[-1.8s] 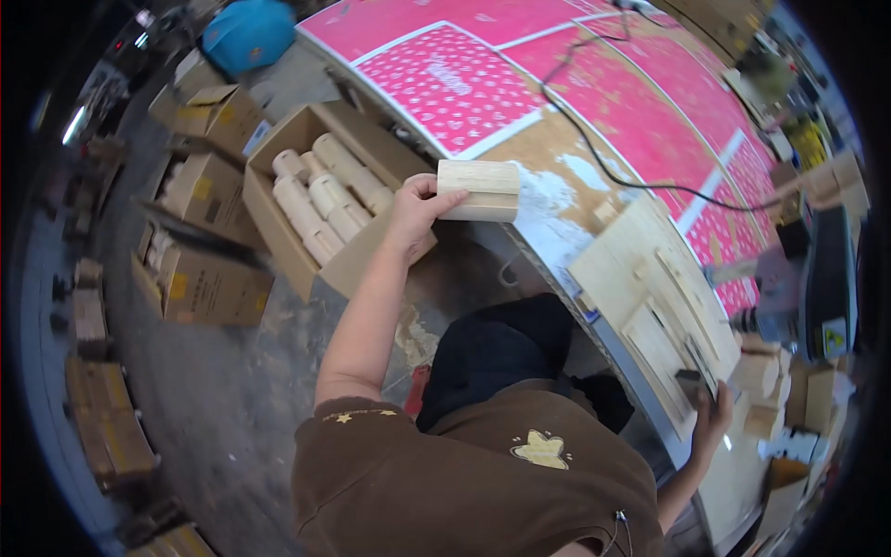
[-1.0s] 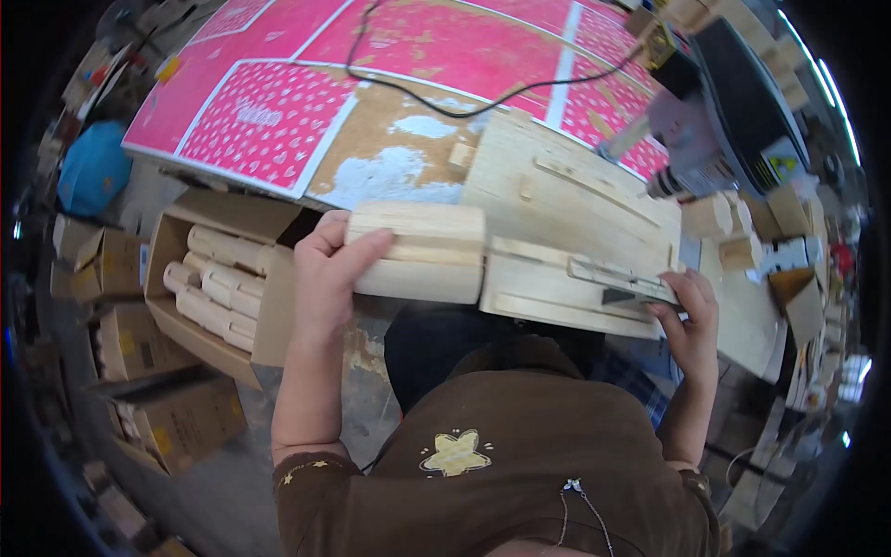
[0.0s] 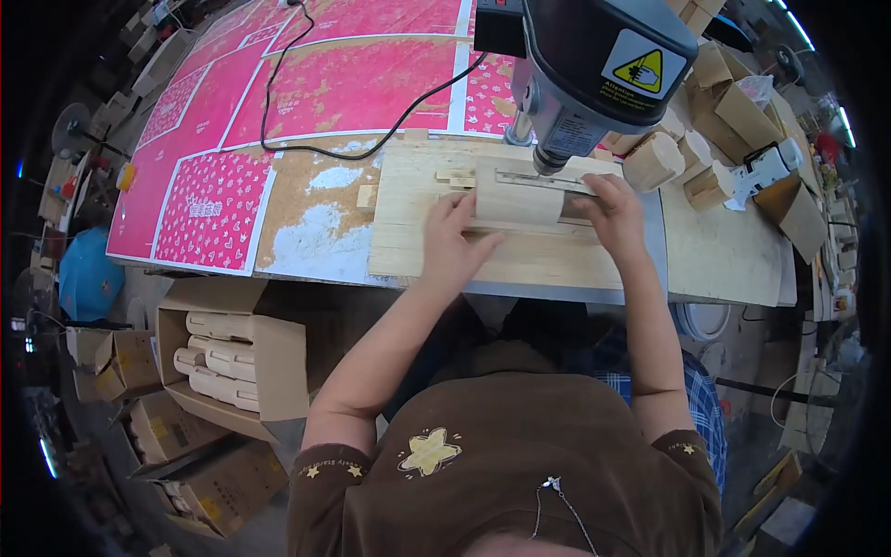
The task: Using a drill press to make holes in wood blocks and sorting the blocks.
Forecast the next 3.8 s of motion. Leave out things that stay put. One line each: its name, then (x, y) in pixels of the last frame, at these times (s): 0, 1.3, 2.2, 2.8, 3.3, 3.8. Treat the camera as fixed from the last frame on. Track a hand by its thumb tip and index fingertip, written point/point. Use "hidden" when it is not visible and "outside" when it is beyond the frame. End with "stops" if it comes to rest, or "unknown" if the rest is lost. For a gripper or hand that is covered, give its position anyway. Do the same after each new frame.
rounded grooved wood block: (519, 195) (506, 195) (540, 197) (543, 198) (489, 229) (282, 297)
wooden jig with metal guide: (557, 206) (548, 208) (576, 210) (582, 212) (556, 249) (522, 284)
left hand: (499, 235)/(478, 194) (474, 236)/(465, 201) (500, 235)/(496, 199) (514, 236)/(500, 200) (461, 249)/(446, 229) (265, 289)/(271, 289)
right hand: (578, 203)/(584, 179) (606, 199)/(605, 191) (621, 209)/(613, 203) (669, 20)/(662, 30) (607, 241)/(607, 223) (589, 239)/(583, 231)

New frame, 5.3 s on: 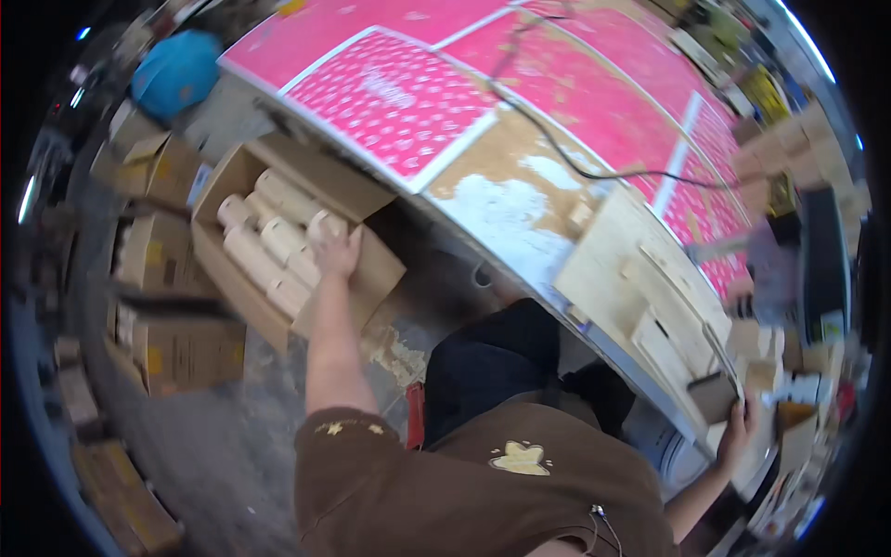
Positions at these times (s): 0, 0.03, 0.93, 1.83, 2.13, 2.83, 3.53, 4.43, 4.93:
rounded grooved wood block: hidden hidden (738, 324) (624, 283) (614, 304) (660, 291) (646, 290) (664, 297) (680, 299)
wooden jig with metal guide: (689, 369) (692, 371) (683, 357) (680, 351) (671, 356) (688, 326) (675, 322) (694, 334) (702, 339)
drill press lever with red knob: hidden hidden (836, 314) (836, 314) (836, 314) (836, 314) (823, 324) (804, 330) (789, 331)
left hand: (358, 230)/(341, 218) (362, 232)/(345, 220) (588, 276)/(598, 234) (648, 267)/(631, 228) (632, 289)/(614, 258) (637, 316)/(651, 274) (623, 304)/(637, 279) (631, 314)/(642, 283) (645, 320)/(662, 288)
right hand: (736, 404)/(740, 389) (736, 405)/(740, 391) (736, 324)/(763, 326) (693, 380)/(715, 367) (690, 370)/(707, 360) (696, 336)/(716, 325) (833, 295)/(825, 296) (817, 319)/(811, 311) (800, 336)/(795, 322)

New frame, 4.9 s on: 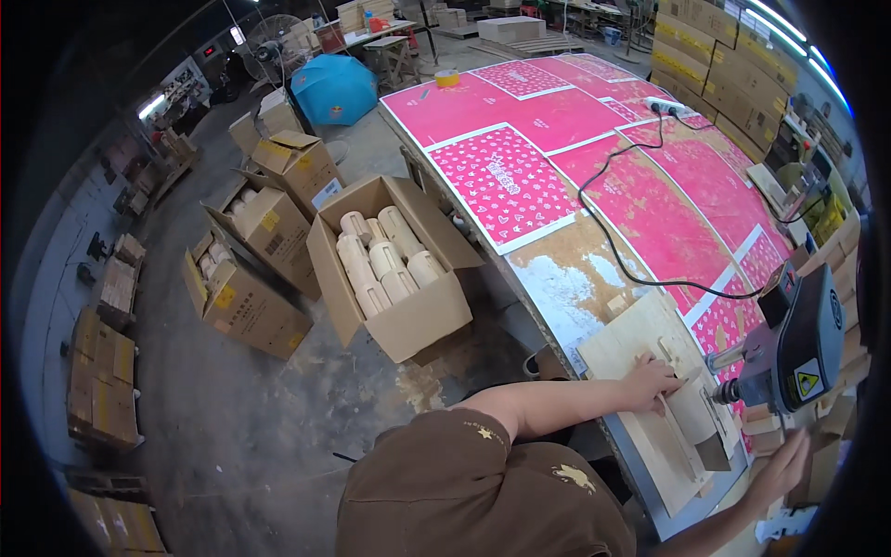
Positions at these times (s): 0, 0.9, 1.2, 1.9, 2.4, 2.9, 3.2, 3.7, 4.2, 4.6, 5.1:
rounded grooved wood block: (695, 408) (697, 406) (698, 415) (638, 383) (638, 396) (691, 407) (676, 389) (676, 390) (677, 390) (687, 411) (685, 409)
wooden jig with metal guide: (703, 443) (705, 444) (704, 445) (666, 438) (668, 447) (699, 437) (691, 422) (686, 425) (686, 424) (698, 442) (695, 440)
drill press lever with red knob: (784, 425) hidden hidden (833, 387) (833, 387) hidden hidden hidden (743, 440) (747, 441) (752, 442)
left hand: (656, 418)/(678, 391) (661, 418)/(678, 392) (661, 419)/(665, 398) (641, 355)/(622, 365) (643, 375)/(620, 380) (651, 417)/(664, 386) (638, 394)/(657, 367) (638, 393)/(655, 371) (639, 393)/(655, 371) (648, 409)/(670, 387) (649, 408)/(666, 389)
right hand: (799, 437)/(798, 427) (836, 373)/(840, 365) (731, 446)/(741, 433) (685, 463)/(702, 456) (682, 474)/(698, 466) (702, 448)/(722, 439) (699, 432)/(719, 420) (834, 383)/(829, 382) (724, 443)/(729, 437) (836, 360)/(838, 358) (739, 454)/(740, 451)

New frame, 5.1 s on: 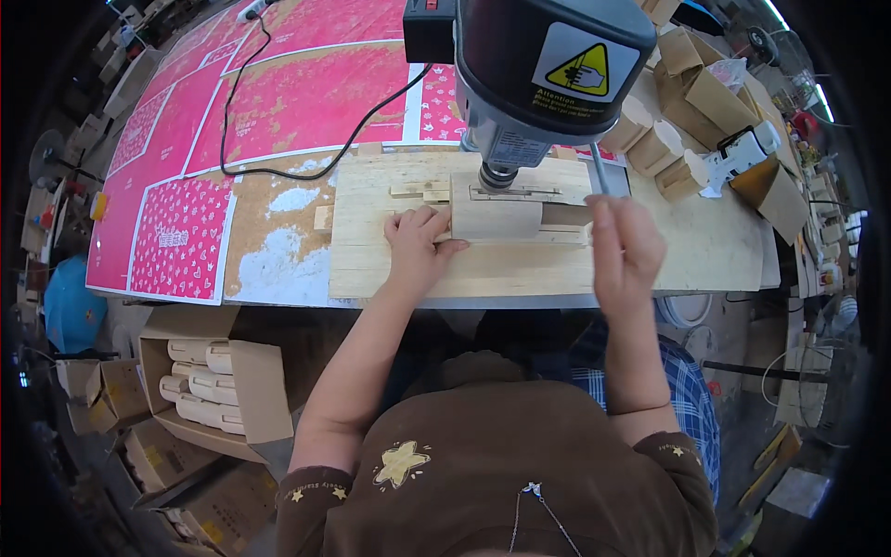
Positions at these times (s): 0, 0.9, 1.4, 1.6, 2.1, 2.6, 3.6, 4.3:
rounded grooved wood block: (496, 206) (496, 207) (397, 245) (350, 257) (405, 274) (465, 267) (464, 205) (468, 206)
wooden jig with metal guide: (540, 217) (543, 216) (506, 248) (499, 254) (500, 271) (517, 271) (509, 215) (515, 216)
drill press lever with red knob: (600, 174) (653, 38) (653, 38) (653, 38) (653, 38) (653, 38) hidden (649, 110)
left hand: (462, 245)/(456, 214) (472, 243)/(458, 215) (370, 273)/(357, 255) (326, 262)/(326, 254) (381, 260)/(373, 284) (438, 265)/(428, 278) (441, 250)/(421, 203) (438, 243)/(432, 219)
right hand: (595, 210)/(593, 206) (587, 143)/(585, 126) (558, 237)/(568, 215) (558, 248)/(567, 226) (548, 261)/(554, 239) (536, 264)/(545, 245) (535, 204)/(544, 171) (664, 76)/(662, 72)

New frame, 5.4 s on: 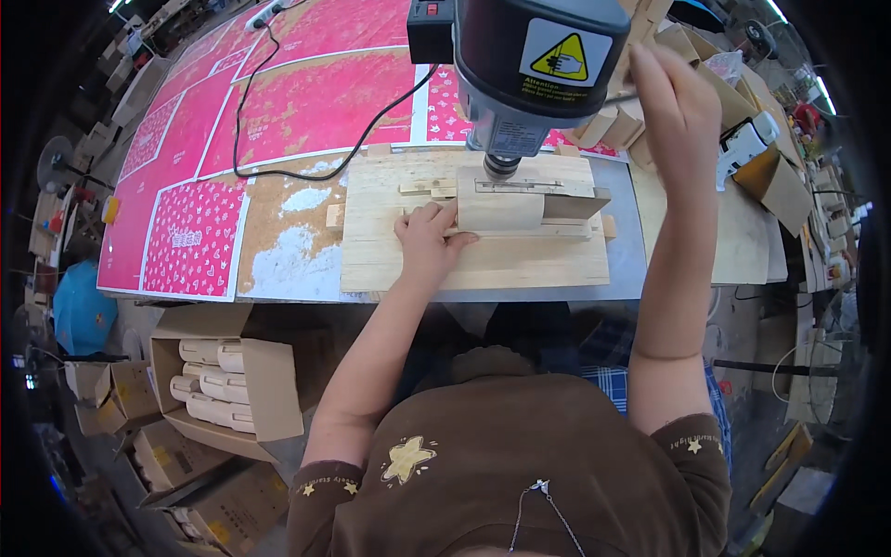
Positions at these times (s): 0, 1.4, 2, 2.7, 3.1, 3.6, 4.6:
rounded grooved wood block: (500, 201) (436, 236) (275, 286) (190, 367) (210, 357) stops
wooden jig with metal guide: (544, 210) (515, 232) (481, 255) (506, 243) (521, 237) stops
drill press lever with red knob: (624, 96) (630, 34) stops
left hand: (471, 240)/(462, 205) (429, 251)/(414, 230) (260, 266)/(283, 258) (191, 368)/(185, 377) (205, 363)/(202, 362) (210, 354)/(200, 341) (224, 342)/(208, 346)
right hand: (634, 54)/(631, 66) (559, 222)/(563, 201) (541, 239)/(540, 216) (576, 230)/(571, 208) (596, 235)/(594, 210) (598, 234)/(598, 210) (599, 240)/(603, 215)

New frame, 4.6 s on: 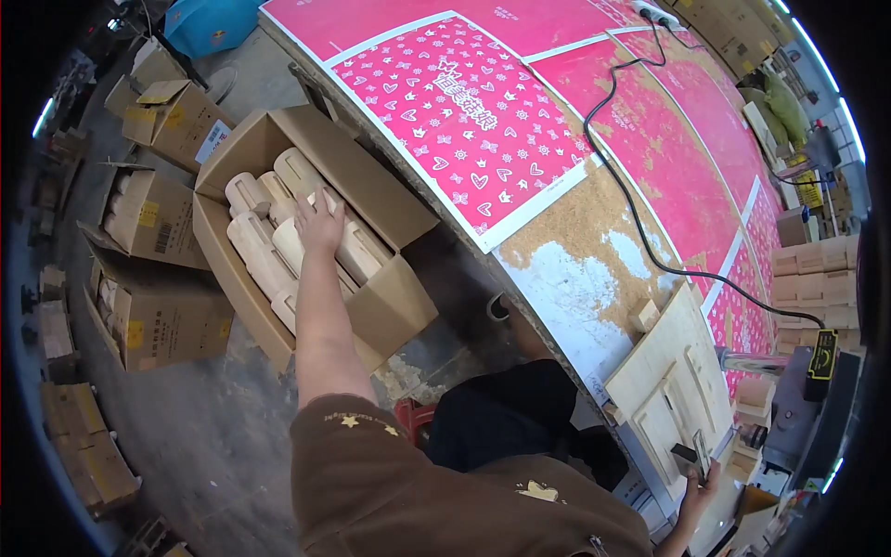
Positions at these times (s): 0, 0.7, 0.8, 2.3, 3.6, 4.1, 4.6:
rounded grooved wood block: (329, 212) (341, 261) (355, 263) (405, 295) stops
rounded grooved wood block: hidden hidden hidden (720, 510) (676, 431) (691, 389) (688, 388)
wooden jig with metal guide: (675, 436) (671, 429) (670, 436) (721, 481) (686, 456) (700, 425) (693, 418)
left hand: (344, 205)/(319, 187) (387, 276)/(370, 248) (398, 280)/(380, 247) (670, 529)/(728, 478) (676, 432)/(673, 386) (657, 404)/(683, 372) (654, 397)/(676, 373)
right hand: (694, 472)/(709, 462) (682, 464)/(700, 455) (682, 464)/(699, 455) (699, 540)/(750, 502) (686, 454)/(707, 448) (703, 427)/(725, 421) unknown

